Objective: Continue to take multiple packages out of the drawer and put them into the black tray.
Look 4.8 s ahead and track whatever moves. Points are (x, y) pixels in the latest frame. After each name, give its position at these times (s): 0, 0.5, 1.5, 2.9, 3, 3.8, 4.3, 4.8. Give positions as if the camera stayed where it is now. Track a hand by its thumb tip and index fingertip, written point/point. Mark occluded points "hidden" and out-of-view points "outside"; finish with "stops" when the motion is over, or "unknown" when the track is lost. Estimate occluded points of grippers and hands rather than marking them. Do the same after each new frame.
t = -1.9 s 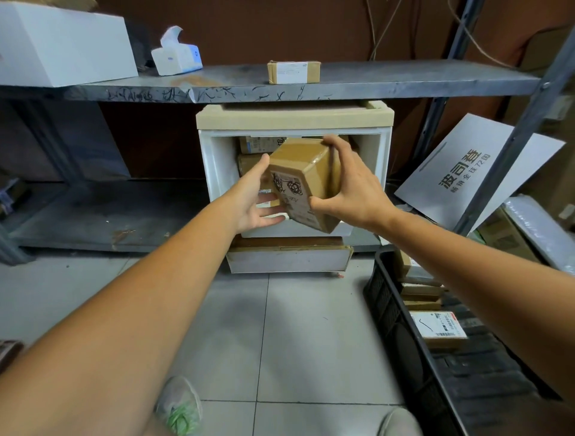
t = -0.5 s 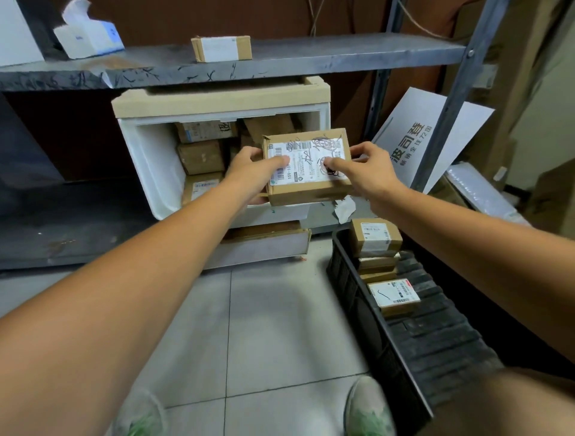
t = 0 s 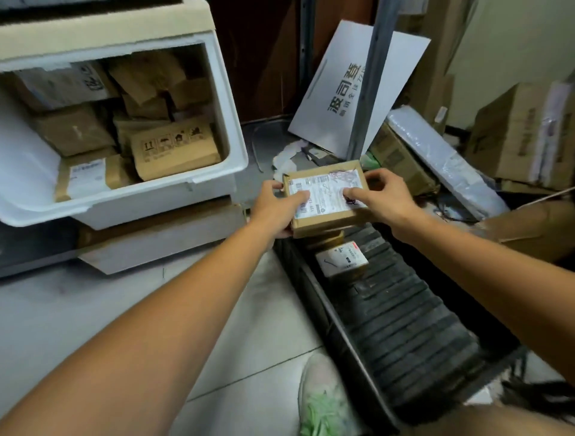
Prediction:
cardboard box with scribbled white label: (328, 198) (353, 239) (345, 242) (334, 247) stops
left hand: (307, 192)/(289, 186) (338, 235)/(320, 227) (332, 245)/(316, 233) (79, 186)/(72, 179) (70, 191)/(64, 184) (109, 146)/(104, 139) (139, 114)/(102, 64) (139, 105)/(109, 60)
right hand: (342, 191)/(357, 180) (365, 238)/(376, 220) (359, 242)/(362, 221) (172, 172)/(181, 152) (162, 176)/(172, 157) (163, 125)/(171, 112) (169, 87)/(184, 69) (154, 79)/(176, 70)

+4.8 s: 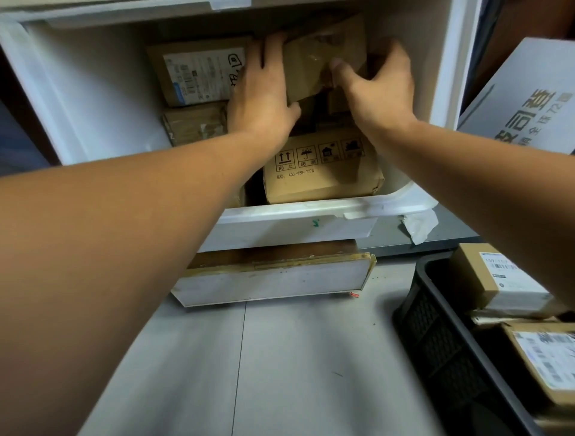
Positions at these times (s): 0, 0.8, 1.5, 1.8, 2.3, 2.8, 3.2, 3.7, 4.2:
long cardboard box with red-printed tape: (323, 59) (311, 78) (306, 106) (310, 116) (322, 76) outside (157, 40) hidden hidden
left hand: (293, 97)/(276, 30) (279, 140)/(273, 52) (279, 168)/(273, 95) (280, 192)/(272, 116) (265, 201)/(272, 76) (211, 127)/outside outside outside/(152, 85) (12, 61)/(86, 129)
right hand: (335, 55)/(362, 48) (356, 39)/(358, 59) (353, 78)/(356, 92) (364, 89)/(367, 104) (431, 34)/(418, 62) outside unknown

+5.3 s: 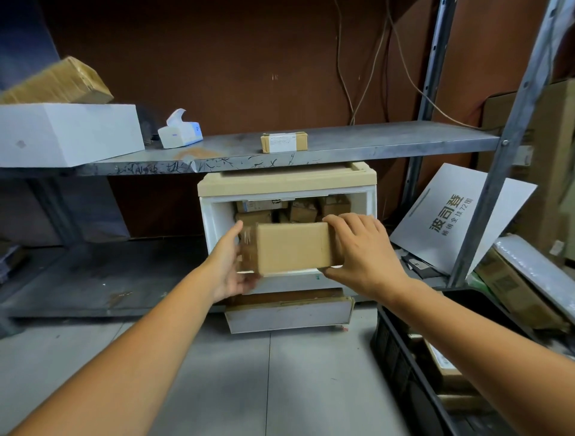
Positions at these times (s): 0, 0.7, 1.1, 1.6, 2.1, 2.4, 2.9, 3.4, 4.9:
long cardboard box with red-printed tape: (289, 247) (304, 245) (289, 252) (310, 222) (335, 231) (415, 274) (519, 400) outside outside
left hand: (244, 224)/(262, 247) (272, 224)/(279, 230) (256, 225)/(257, 236) (256, 231)/(253, 239) (294, 235)/(293, 239) (381, 266)/(371, 268) (489, 376)/(466, 371) outside (391, 298)/(382, 281)
right hand: (320, 268)/(326, 219) (320, 226)/(312, 245) (304, 283)/(307, 216) (324, 220)/(344, 206) (378, 219)/(383, 233) (460, 266)/(467, 266) outside outside (474, 309)/(477, 301)

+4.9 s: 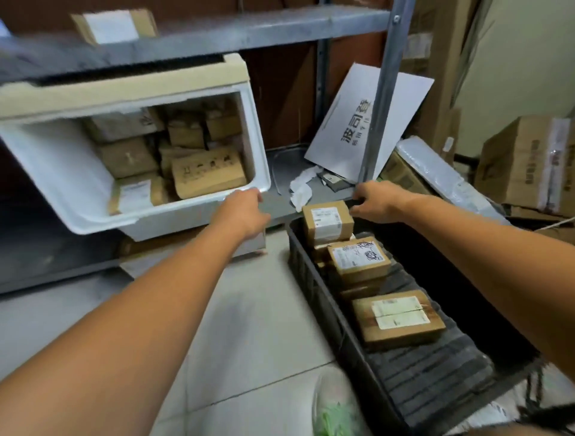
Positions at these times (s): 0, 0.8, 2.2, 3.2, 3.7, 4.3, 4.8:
cardboard box with handling symbols: (208, 172) (208, 172) (201, 168) (146, 158) (123, 160) (127, 155) (141, 169)
left hand: (269, 214)/(262, 198) (157, 191)/(150, 179) (188, 174)/(182, 158) (116, 157)/(84, 130) (90, 153)/(42, 99) outside/(52, 134) (53, 127)/(75, 131)
right hand: (348, 209)/(354, 201) (204, 172)/(211, 159) (206, 169)/(216, 153) (158, 157)/(170, 141) (126, 188)/(154, 120) (134, 189)/(172, 113) (144, 147)/(163, 181)

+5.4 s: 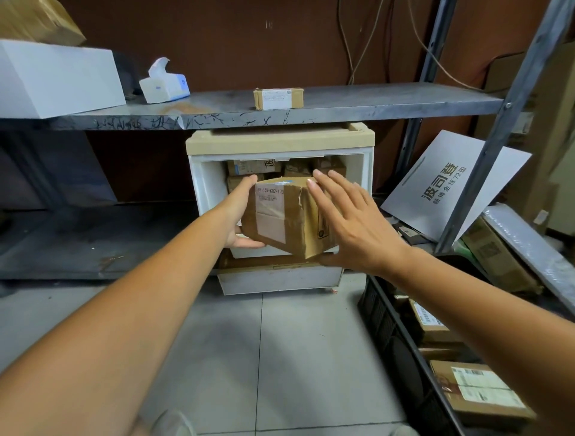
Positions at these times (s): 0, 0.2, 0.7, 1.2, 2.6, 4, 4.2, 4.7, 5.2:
cardboard box with handling symbols: (289, 217) (296, 203) (305, 174) (295, 194) (350, 213) (503, 369) (499, 373) (489, 369) (488, 369)
left hand: (261, 177)/(260, 202) (250, 178)/(259, 200) (242, 156)/(270, 174) (259, 165)/(267, 182) (323, 204)/(303, 192) (482, 358)/(455, 349) (475, 361)/(451, 350) (469, 355)/(444, 350) (453, 335)/(446, 338)
right hand: (312, 261)/(312, 177) (320, 249)/(323, 171) (331, 190)/(345, 185) (355, 181)/(326, 227) (385, 211)/(391, 205) (531, 370)/(540, 359) (521, 370)/(530, 360) (509, 363)/(514, 353) (517, 345)/(521, 334)

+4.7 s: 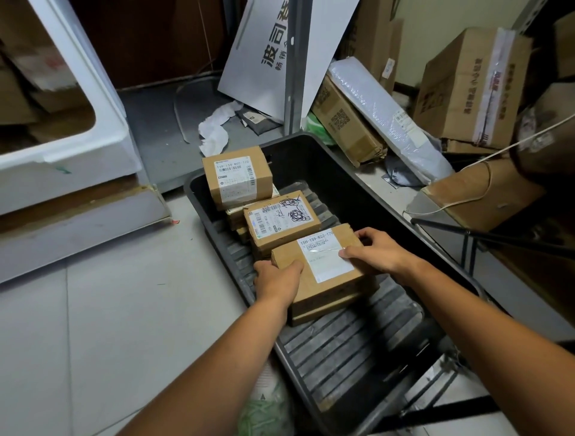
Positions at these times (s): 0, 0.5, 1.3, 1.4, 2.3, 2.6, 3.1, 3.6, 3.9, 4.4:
left hand: (301, 261)/(279, 263) (276, 249)/(274, 252) outside outside outside outside outside outside outside outside
right hand: (340, 254)/(349, 238) (344, 235)/(352, 216) (49, 171)/(74, 139) (15, 185)/(42, 154) outside outside outside outside outside outside

